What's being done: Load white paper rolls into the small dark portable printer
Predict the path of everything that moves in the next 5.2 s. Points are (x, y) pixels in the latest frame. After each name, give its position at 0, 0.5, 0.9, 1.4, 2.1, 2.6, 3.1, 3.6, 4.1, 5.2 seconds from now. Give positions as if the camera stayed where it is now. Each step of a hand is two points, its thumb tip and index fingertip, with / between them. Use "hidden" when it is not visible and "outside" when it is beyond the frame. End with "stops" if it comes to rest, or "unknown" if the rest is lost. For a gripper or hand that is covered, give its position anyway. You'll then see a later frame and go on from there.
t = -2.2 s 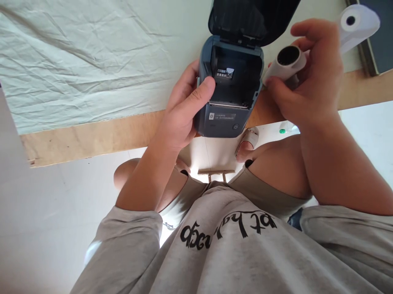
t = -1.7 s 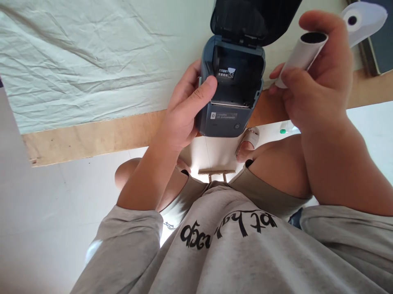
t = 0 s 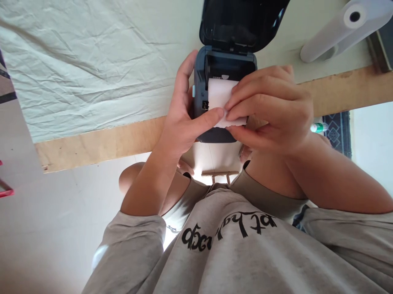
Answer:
left hand: (225, 101)/(211, 53) (211, 135)/(199, 55) (216, 121)/(208, 61) (208, 98)/(217, 75) (198, 80)/(217, 81) (216, 104)/(220, 77) (217, 93)/(219, 72) (214, 92)/(218, 74) (213, 97)/(219, 72) (193, 65)/(217, 80)
right hand: (230, 122)/(231, 122) (309, 60)/outside (239, 101)/(240, 52) (241, 105)/(239, 57) (258, 73)/(241, 55) (303, 123)/(309, 101) (304, 168)/(346, 143) (281, 201)/(313, 182) outside/(371, 185) (230, 116)/(229, 59)

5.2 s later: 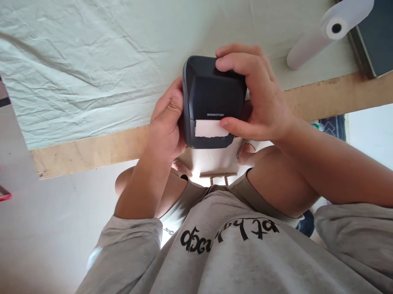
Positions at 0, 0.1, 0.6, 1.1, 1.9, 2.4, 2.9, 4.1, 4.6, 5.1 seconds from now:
white paper roll with wide core: hidden hidden (222, 98) (218, 100) (291, 56) (262, 61) (259, 64) stops
white paper roll with narrow core: (316, 44) (316, 44) (316, 44) (316, 44) (316, 44) (316, 44) (316, 44) (299, 52) (329, 22) (357, 21)
left hand: (180, 78)/(204, 93) (182, 78)/(202, 97) (204, 85)/(213, 77) (205, 88)/(219, 73) (192, 86)/(201, 68) (194, 85)/(205, 69) (195, 84)/(203, 69) (195, 83)/(205, 71) (195, 81)/(199, 68) (203, 80)/(203, 70)
right hand: (218, 126)/(213, 74) (217, 129)/(215, 72) (273, 51)/(286, 43) (227, 94)/(225, 93) (287, 51)/(274, 51) (251, 87)/(262, 39) (307, 63)/outside (301, 59)/(306, 43) (321, 25)/(338, 12) unknown

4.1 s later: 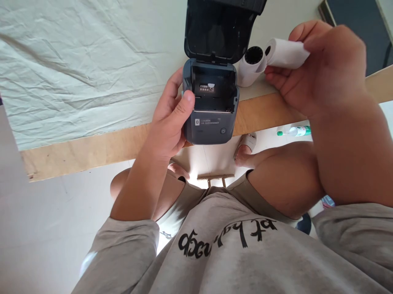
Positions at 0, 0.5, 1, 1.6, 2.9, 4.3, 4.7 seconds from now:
white paper roll with narrow core: (287, 54) (313, 28) hidden (214, 85) (209, 92) hidden hidden
left hand: (190, 80)/(201, 70) (191, 79)/(194, 68) (198, 76)/(198, 69) (191, 84)/(197, 70) (206, 87)/(206, 73) (206, 118)/(204, 82) (195, 123)/(190, 75)
right hand: (290, 60)/(294, 46) (306, 30)/(320, 19) unknown

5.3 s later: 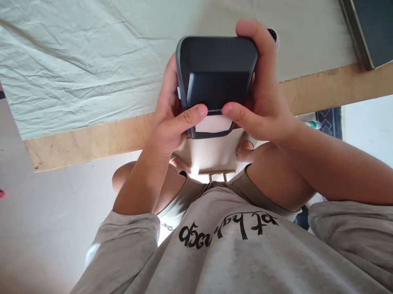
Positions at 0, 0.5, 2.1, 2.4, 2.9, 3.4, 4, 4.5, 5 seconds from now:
small dark portable printer: (215, 87) (213, 83) (220, 89) (221, 93) (217, 92) stops
white paper roll with wide core: (273, 38) (273, 38) (273, 38) (273, 38) (273, 38) (273, 38) (273, 38) (266, 51) (267, 52)
white paper roll with narrow core: hidden hidden (221, 86) (219, 92) (274, 56) (346, 8) (323, 16) stops
left hand: (209, 105)/(201, 49) (184, 63)/(205, 64) (202, 67)/(217, 76) (199, 80)/(216, 87) (182, 66)/(207, 65) (188, 64)/(207, 65) (181, 67)/(209, 62) (179, 68)/(206, 61) (173, 68)/(208, 60)
right hand: (224, 114)/(230, 28) (220, 109)/(236, 32) (241, 79)/(231, 62) (227, 96)/(226, 79) unknown

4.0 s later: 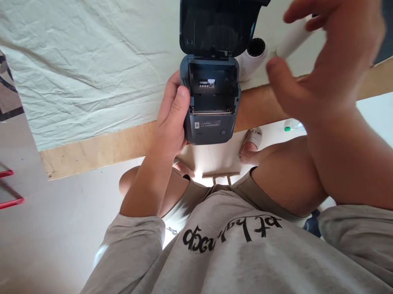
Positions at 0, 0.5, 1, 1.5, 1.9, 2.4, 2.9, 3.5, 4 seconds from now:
white paper roll with wide core: (252, 57) (253, 61) (255, 60) (228, 81) (216, 87) (206, 98) (213, 102) hidden hidden
left hand: (174, 81)/(200, 74) (171, 82)/(197, 73) (166, 83)/(199, 72) (173, 82)/(199, 73) (176, 88)/(196, 78) (199, 118)/(192, 72) (205, 128)/(194, 73) (199, 115)/(202, 80) (184, 89)/(206, 81)
right hand: (278, 65)/(283, 16) (253, 79)/(241, 56) (244, 83)/(251, 57) (226, 74)/(220, 72) (228, 81)/(220, 82) (209, 130)/(216, 117) unknown

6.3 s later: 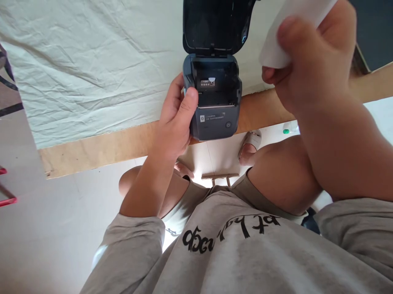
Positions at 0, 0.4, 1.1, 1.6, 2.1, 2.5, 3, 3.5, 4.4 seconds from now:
white paper roll with wide core: (292, 24) (255, 60) (251, 62) (251, 62) (251, 62) (251, 62) (251, 62) (251, 62) hidden
white paper roll with narrow core: (308, 37) (308, 37) (305, 37) (304, 37) (308, 15) (219, 79) (211, 96) (219, 100) hidden
left hand: (189, 78)/(203, 80) (193, 80)/(204, 77) (193, 76)/(204, 78) (195, 79)/(205, 78) (194, 77)/(206, 75) (193, 84)/(206, 76) (212, 110)/(203, 77) (211, 123)/(200, 75) (200, 113)/(203, 74)
right hand: (279, 33)/(283, 24) (240, 83)/(251, 57) (287, 59)/(298, 19) (286, 66)/(293, 22) (284, 55)/outside (229, 85)/(222, 86) (215, 121)/(221, 116) unknown

